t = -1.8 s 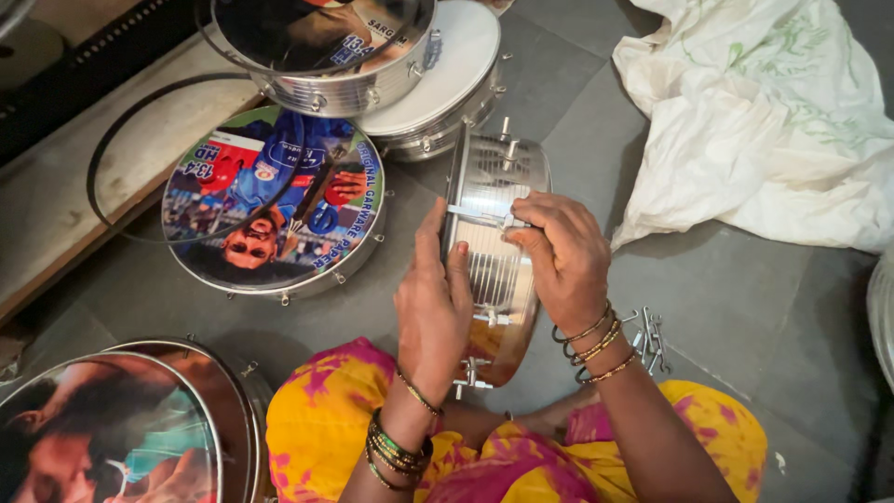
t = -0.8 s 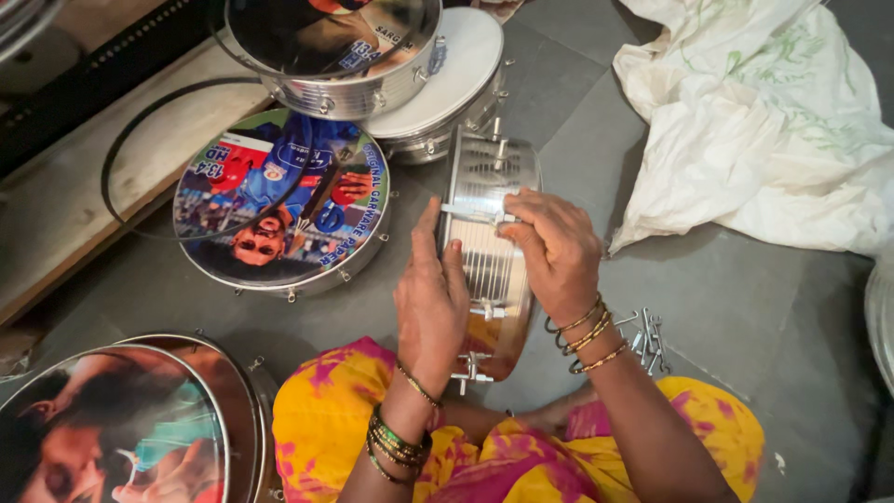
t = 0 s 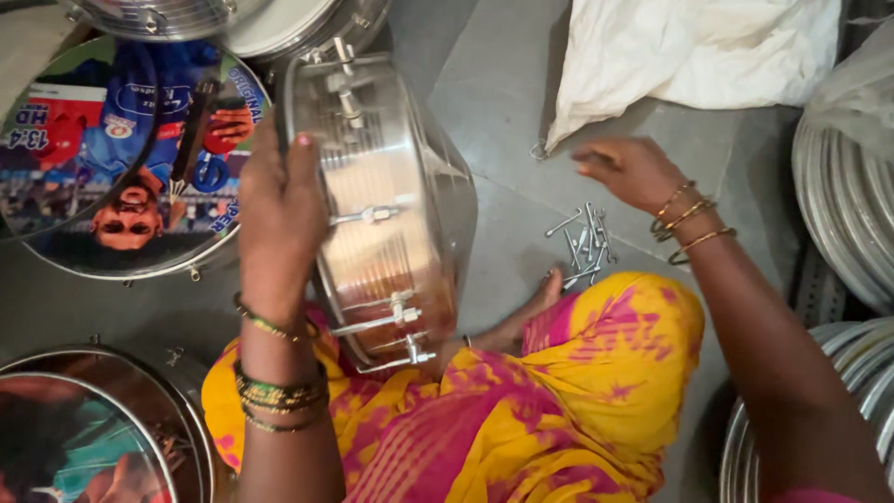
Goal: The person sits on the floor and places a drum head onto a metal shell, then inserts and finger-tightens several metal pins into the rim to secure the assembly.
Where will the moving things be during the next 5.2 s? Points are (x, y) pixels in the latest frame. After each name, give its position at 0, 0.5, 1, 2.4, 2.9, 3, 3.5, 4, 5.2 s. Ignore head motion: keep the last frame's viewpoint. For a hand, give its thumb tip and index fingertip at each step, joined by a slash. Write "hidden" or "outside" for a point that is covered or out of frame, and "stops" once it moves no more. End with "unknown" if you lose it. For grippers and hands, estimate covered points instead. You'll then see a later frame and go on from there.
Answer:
steel drum with printed head: (380, 212) (381, 193) (391, 199) (369, 243) (375, 242) (384, 250) (397, 250) (385, 252) (415, 245)
hooked metal tension pin: hidden hidden hidden (319, 99) (348, 68) (371, 75) (352, 80) (391, 94) (468, 91)
small metal nut: hidden hidden hidden hidden outside (361, 4) (333, 38) (382, 17) (452, 41)
left hand: (303, 143)/(288, 111) (295, 142)/(289, 100) (315, 161)/(287, 111) (305, 173)/(254, 109) (317, 177)/(255, 103) (331, 179)/(266, 106) (358, 178)/(311, 121) (347, 177)/(281, 107) (408, 182)/(368, 129)
right hand: (582, 173)/(583, 156) (598, 244)/(605, 235) (605, 233)/(610, 229) (301, 52)/(275, 28) (345, 6)/outside (366, 10)/outside (353, 52)/(315, 27) (384, 38)/(357, 10) (462, 45)/(446, 42)

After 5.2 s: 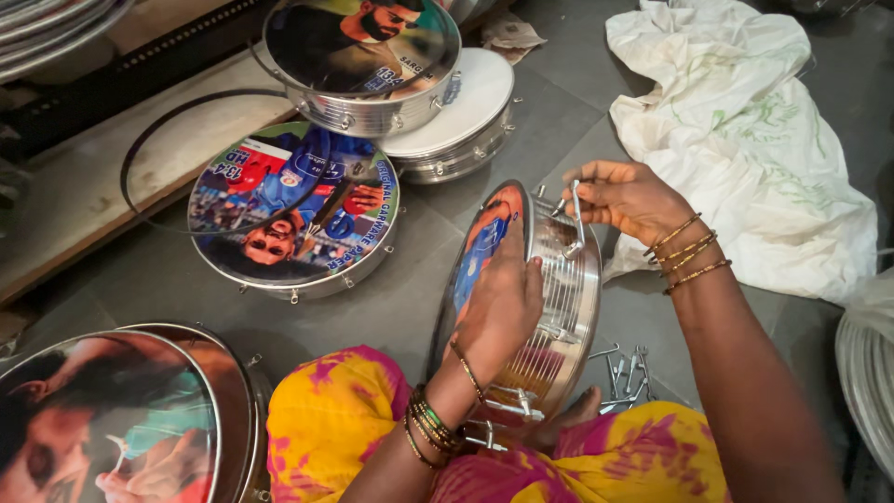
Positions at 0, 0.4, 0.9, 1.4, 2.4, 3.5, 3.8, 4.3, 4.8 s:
steel drum with printed head: (524, 310) (525, 311) (529, 315) (539, 315) (533, 317) (535, 316) (531, 312) (520, 314) (505, 312)
hooked metal tension pin: (578, 218) (587, 225) (598, 241) (608, 231) (625, 244) (601, 236) (608, 239) (526, 216) (518, 173)
small metal nut: (576, 184) (594, 197) (602, 223) (620, 195) (642, 219) (596, 207) (595, 196) (570, 215) hidden
left hand: (535, 263)/(514, 222) (532, 261)/(515, 215) (546, 268)/(530, 222) (553, 272)/(540, 225) (559, 272)/(545, 226) (548, 268)/(539, 222) (535, 262)/(533, 207) (521, 249)/(513, 190) (520, 206)/(529, 190)
right hand: (583, 188)/(570, 184) (600, 199)/(587, 192) (607, 224)/(599, 214) (624, 205)/(615, 191) (643, 233)/(636, 208) (597, 221)/(593, 196) (597, 204)/(583, 185) (571, 218)/(571, 204) (521, 224)/(521, 205)

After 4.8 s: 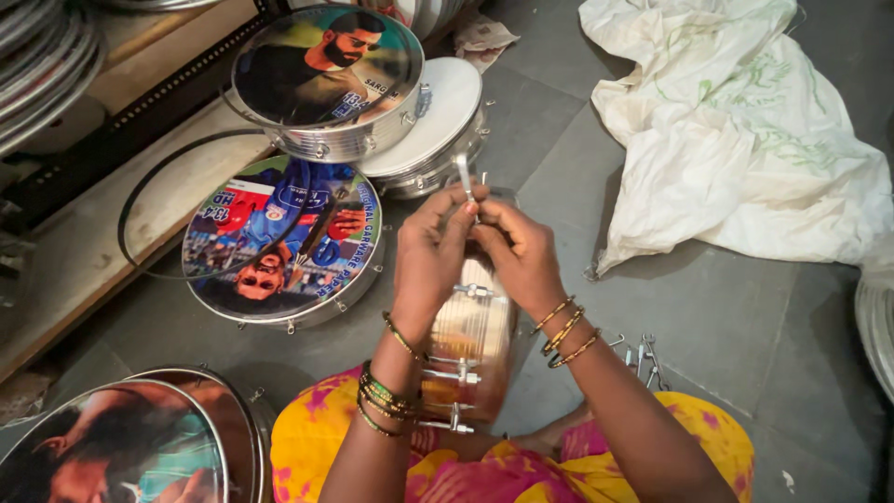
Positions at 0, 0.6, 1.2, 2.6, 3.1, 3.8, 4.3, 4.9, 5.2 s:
hooked metal tension pin: (465, 179) (443, 212) (451, 217) (440, 217) (459, 210) (483, 200) stops
left hand: (470, 211)/(477, 194) (459, 216)/(458, 205) (454, 207)/(442, 212) (479, 230)/(467, 230) (475, 224)/(462, 218) (477, 237)/(450, 196) (477, 238)/(450, 198) (476, 236)/(449, 196) (481, 239)/(460, 213)
right hand: (478, 228)/(476, 209) (456, 234)/(463, 223) (458, 237)/(468, 225) (454, 217)/(444, 204) (437, 213)/(432, 202) (449, 177)/(450, 173) (445, 176)/(447, 173) (456, 181)/(457, 180) (454, 193)/(455, 196)

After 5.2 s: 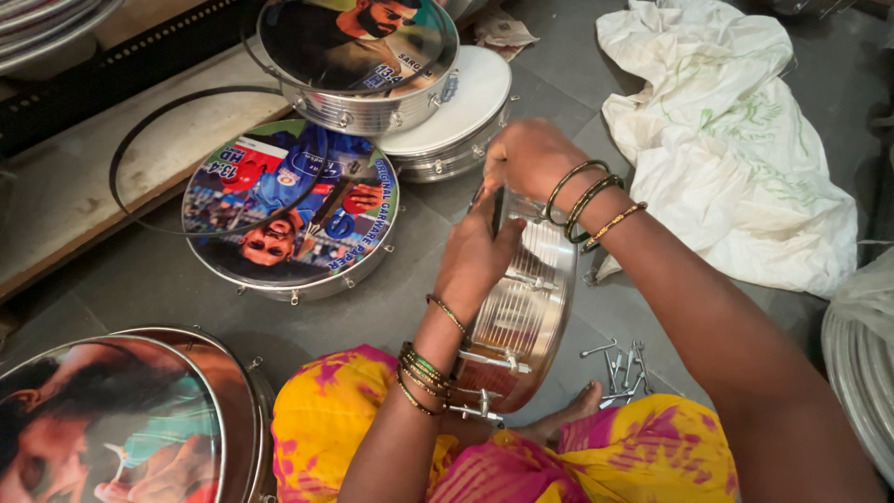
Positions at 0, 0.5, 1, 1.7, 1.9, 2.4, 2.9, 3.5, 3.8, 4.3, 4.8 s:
hooked metal tension pin: (521, 191) (514, 197) (514, 190) (527, 195) (522, 196) (516, 197) (519, 197) (523, 196) (520, 200) (511, 205) (508, 213)
small metal nut: hidden hidden (577, 181) (567, 204) (561, 202) (554, 201) (556, 204) (553, 205) (557, 206) (545, 210) (540, 217)
left hand: (519, 222)/(498, 195) (516, 220)/(486, 171) (504, 213)/(484, 169) (505, 215)/(489, 177) (502, 213)/(484, 176) (498, 215)/(482, 176) (507, 212)/(491, 165) (503, 216)/(490, 171) (497, 223)/(481, 177) (495, 229)/(479, 182) (492, 238)/(473, 187)
right hand: (494, 174)/(494, 178) (507, 179)/(509, 173) (584, 181)/(571, 171) (571, 210)/(570, 180) (564, 209)/(568, 172) (560, 204)/(562, 176) (564, 200)/(557, 198) (584, 222)/(561, 192) (557, 215)/(558, 199) (553, 203)/(545, 203) (547, 211)/(539, 205)

